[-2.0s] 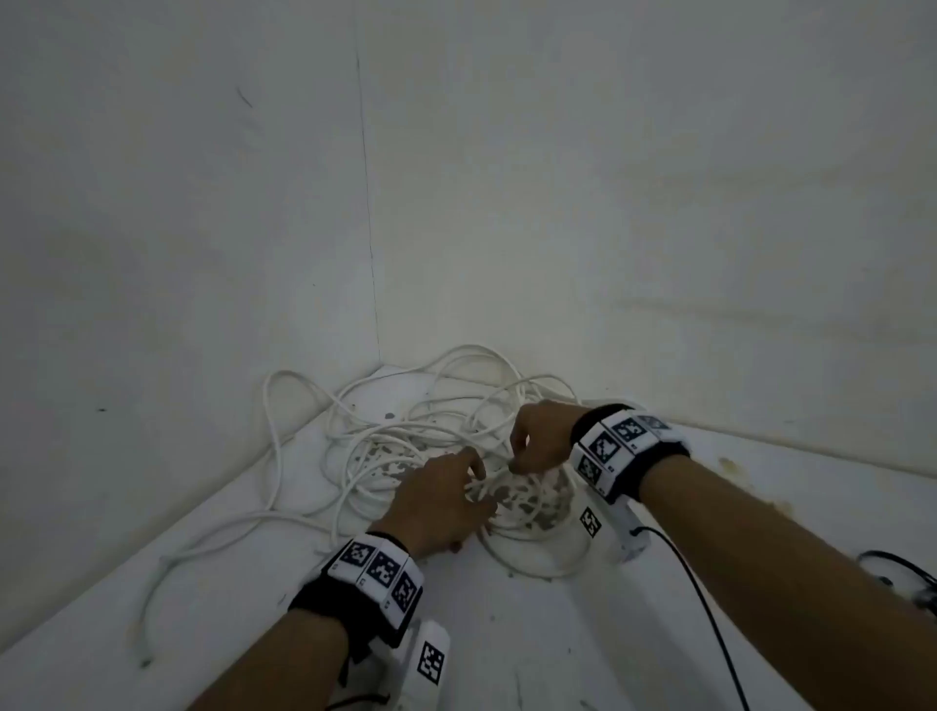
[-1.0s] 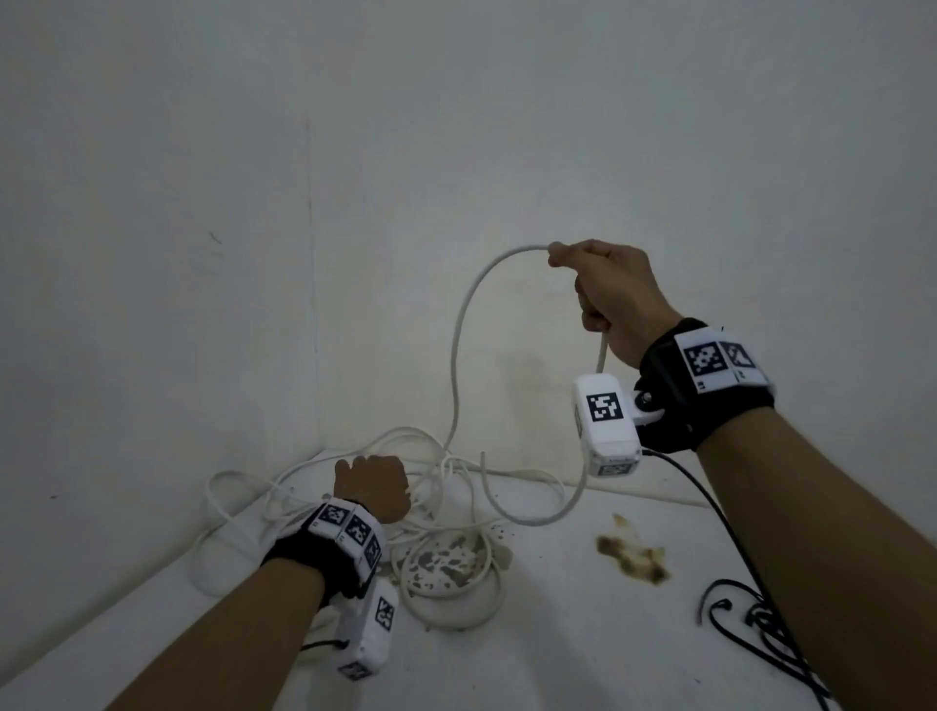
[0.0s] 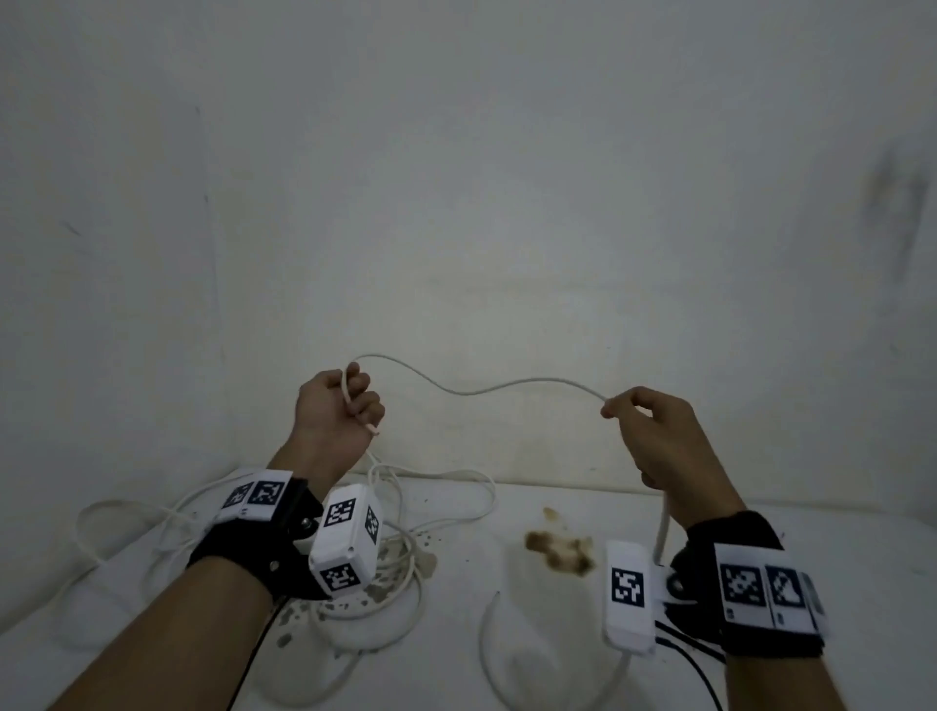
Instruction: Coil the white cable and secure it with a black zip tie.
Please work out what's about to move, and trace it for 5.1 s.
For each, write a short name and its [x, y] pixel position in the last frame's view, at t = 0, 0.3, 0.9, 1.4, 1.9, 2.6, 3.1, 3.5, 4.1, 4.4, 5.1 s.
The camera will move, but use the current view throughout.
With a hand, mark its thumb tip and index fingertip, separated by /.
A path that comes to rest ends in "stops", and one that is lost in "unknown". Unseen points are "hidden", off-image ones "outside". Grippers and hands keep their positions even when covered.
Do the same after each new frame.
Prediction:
short white cable: [534, 381] [500, 460] [539, 446] [510, 446] [476, 437] [471, 478] [455, 480] [498, 475] [470, 462] [460, 457] [461, 465]
left hand: [355, 374]/[356, 371] [451, 387]/[461, 389] [525, 429]/[493, 467] [474, 409]/[446, 449] [406, 405]/[401, 442] [455, 414]/[467, 444] [442, 410]/[465, 436] [496, 435]/[496, 481] [429, 416]/[415, 459] [412, 415]/[405, 455] [417, 421]/[425, 444]
right hand: [620, 404]/[604, 416] [542, 447]/[556, 476] [604, 384]/[605, 411] [570, 400]/[563, 429] [559, 459]/[552, 501] [475, 526]/[490, 523] [468, 512]/[465, 512] [479, 474]/[521, 457] [563, 433]/[548, 429] [540, 447]/[528, 455] [476, 519]/[485, 506]

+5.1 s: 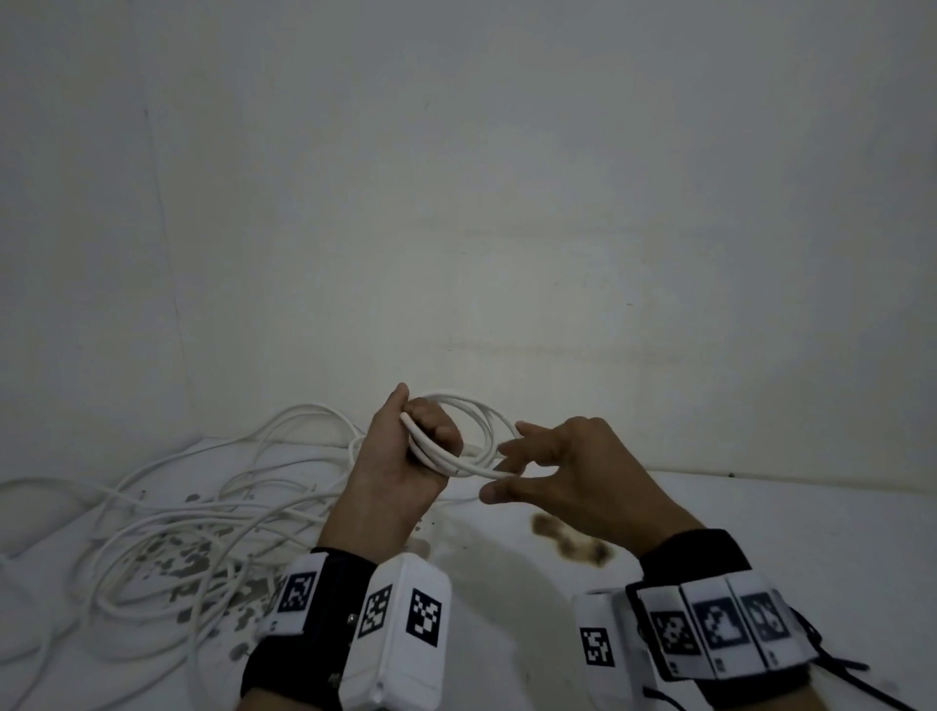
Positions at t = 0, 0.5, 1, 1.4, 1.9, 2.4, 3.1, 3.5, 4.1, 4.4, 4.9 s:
short white cable: [461, 435] [462, 438] [471, 450] [503, 463] [525, 452] [522, 449] [535, 509] [524, 508] [529, 478] [526, 482] [533, 515]
left hand: [407, 382]/[416, 409] [415, 355]/[437, 396] [415, 354]/[434, 416] [488, 400]/[494, 415] [500, 381]/[506, 422] [487, 379]/[492, 419] [525, 402]/[535, 468] [504, 397]/[502, 441] [506, 385]/[498, 437] [508, 396]/[505, 444] [524, 415]/[531, 469]
right hand: [482, 504]/[493, 487] [454, 505]/[488, 485] [483, 424]/[494, 402] [526, 397]/[545, 438] [549, 386]/[581, 438] [545, 386]/[574, 444] [529, 408]/[576, 448] [512, 428]/[526, 468] [536, 416]/[532, 443] [538, 425]/[526, 430] [536, 409]/[531, 467]

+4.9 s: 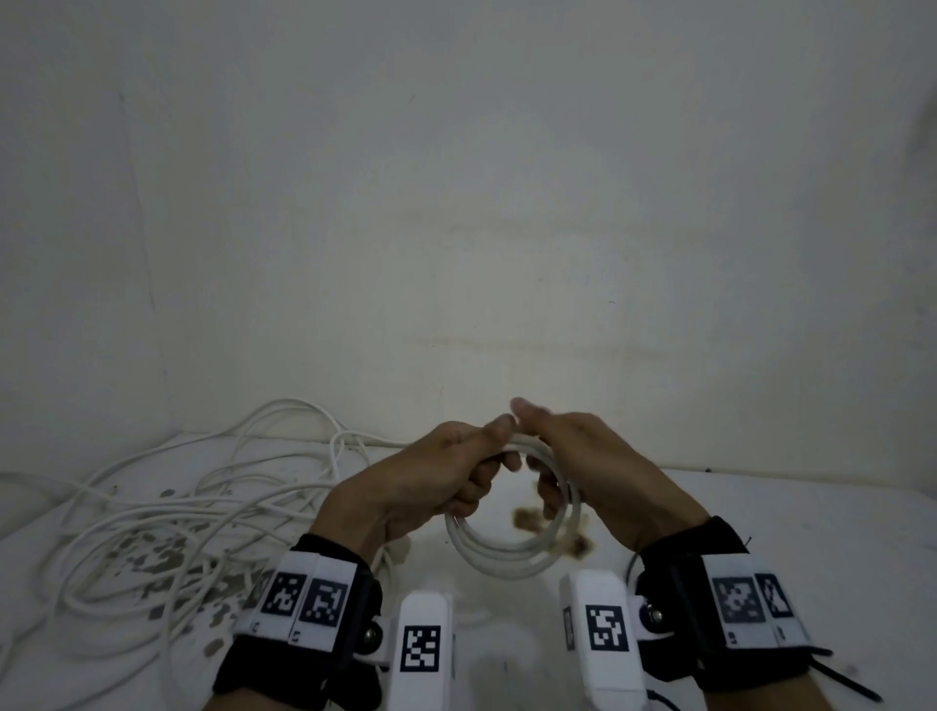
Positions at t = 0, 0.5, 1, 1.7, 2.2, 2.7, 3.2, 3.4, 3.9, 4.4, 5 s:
short white cable: [512, 507] [517, 494] [525, 470] [528, 486] [530, 486] [531, 473] [522, 484] [515, 481] [534, 474] [530, 472] [511, 458]
left hand: [505, 409]/[511, 463] [511, 417]/[524, 429] [501, 394]/[515, 395] [499, 424]/[509, 440] [498, 415]/[509, 432] [505, 401]/[495, 401] [480, 436]/[500, 429] [474, 405]/[488, 404] [498, 397]/[511, 419] [487, 394]/[508, 417] [470, 373]/[485, 390]
right hand: [517, 403]/[511, 461] [528, 397]/[522, 436] [545, 383]/[535, 419] [535, 395]/[537, 433] [532, 394]/[539, 430] [545, 382]/[541, 421] [525, 388]/[539, 431] [524, 389]/[533, 428] [548, 382]/[550, 419] [543, 390]/[538, 412] [559, 414]/[536, 412]

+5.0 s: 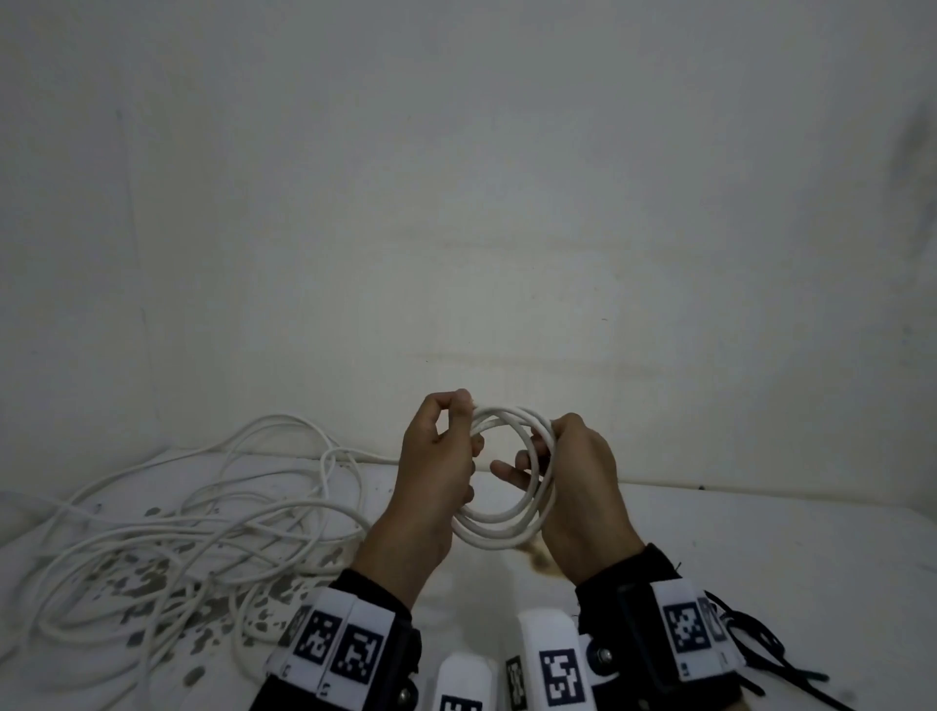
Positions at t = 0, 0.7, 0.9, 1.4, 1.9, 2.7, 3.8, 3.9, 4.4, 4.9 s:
short white cable: [502, 478] [494, 478] [493, 475] [491, 466] [497, 447] [499, 433] [499, 459] [501, 459] [500, 460] [510, 481]
left hand: [462, 391]/[477, 408] [460, 393]/[474, 417] [450, 383]/[461, 408] [440, 370]/[455, 390] [452, 400]/[487, 378] [466, 383]/[488, 365] [473, 391]/[491, 394] [473, 390]/[491, 395] [467, 388]/[482, 390] [491, 394]/[514, 400]
right hand: [551, 433]/[527, 431] [543, 418]/[537, 449] [535, 423]/[526, 427] [519, 402]/[513, 402] [542, 389]/[536, 395] [547, 379]/[551, 393] [561, 395]/[551, 397] [566, 399]/[556, 397] [580, 402]/[563, 400] [530, 393]/[514, 441]

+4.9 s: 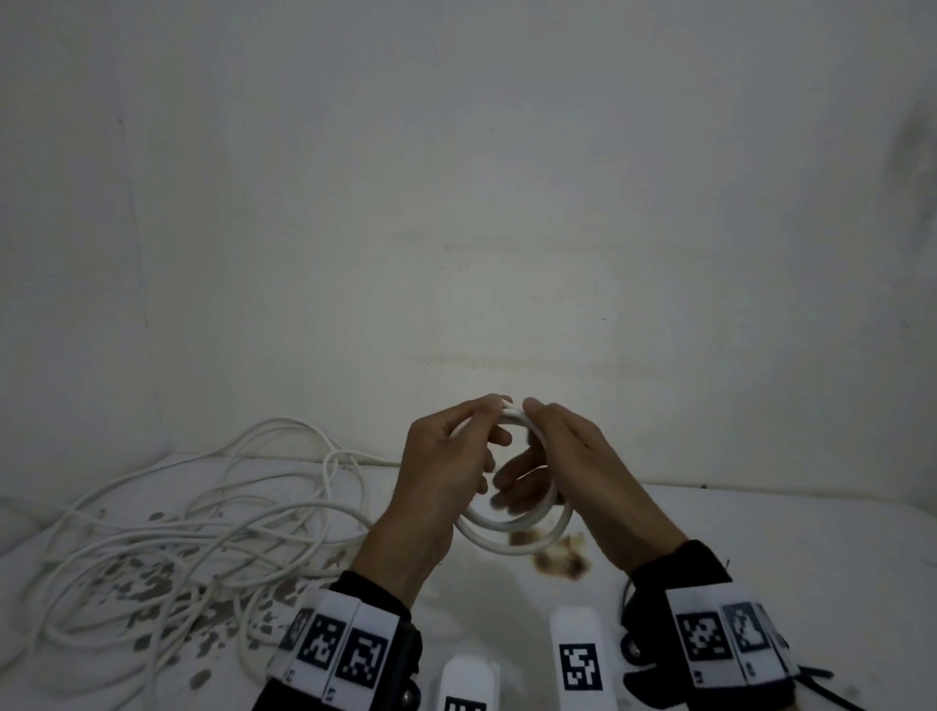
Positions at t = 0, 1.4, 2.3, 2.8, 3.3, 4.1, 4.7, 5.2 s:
short white cable: [512, 481] [511, 489] [521, 480] [528, 501] [544, 501] [598, 549] [637, 562] [631, 553]
left hand: [492, 395]/[515, 401] [476, 374]/[480, 460] [493, 411]/[496, 449] [521, 425]/[493, 467] [529, 415]/[512, 470] [578, 466]/[572, 513] [609, 484]/[611, 526] [601, 475]/[607, 517]
right hand: [531, 393]/[516, 442] [518, 390]/[521, 442] [545, 393]/[548, 438] [549, 414]/[548, 462] [592, 403]/[579, 448] [722, 554]/[734, 600] [691, 625]/[699, 612] [706, 525]/[716, 547]

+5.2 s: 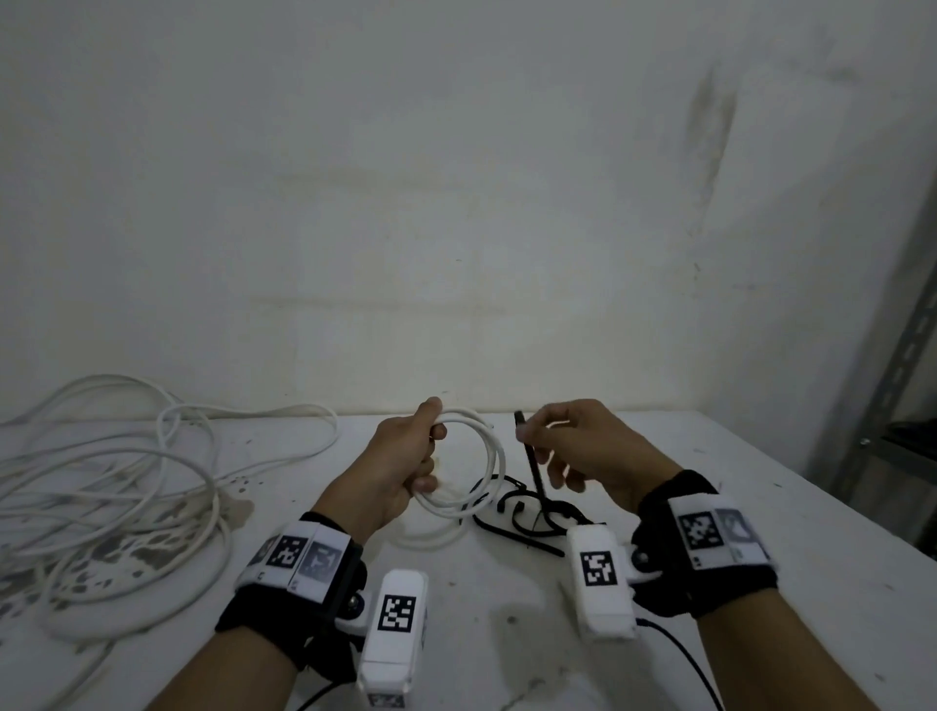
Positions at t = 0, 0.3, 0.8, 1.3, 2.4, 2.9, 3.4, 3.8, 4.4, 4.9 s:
short white cable: [460, 463] [444, 452] [424, 437] [411, 440] [385, 442] [384, 438] [393, 427] [385, 440] [399, 428] [425, 397]
black zip tie: [533, 469] [456, 416] [441, 379] [413, 377] [421, 381] [418, 399] [404, 368] [391, 383] [403, 361] [458, 316]
left hand: [437, 400]/[439, 435] [424, 389]/[424, 425] [399, 367]/[427, 403] [409, 371]/[415, 387] [405, 382]/[421, 394] [415, 373]/[432, 389] [387, 354]/[402, 374] [386, 369]/[400, 387] [380, 346]/[375, 381] [368, 367]/[420, 358]
right hand: [517, 431]/[524, 448] [453, 419]/[461, 422] [435, 389]/[434, 402] [415, 399]/[407, 393] [439, 370]/[422, 351] [428, 364]/[423, 378] [419, 339]/[422, 359] [411, 335]/[414, 365] [409, 322]/[411, 335] [490, 331]/[466, 357]

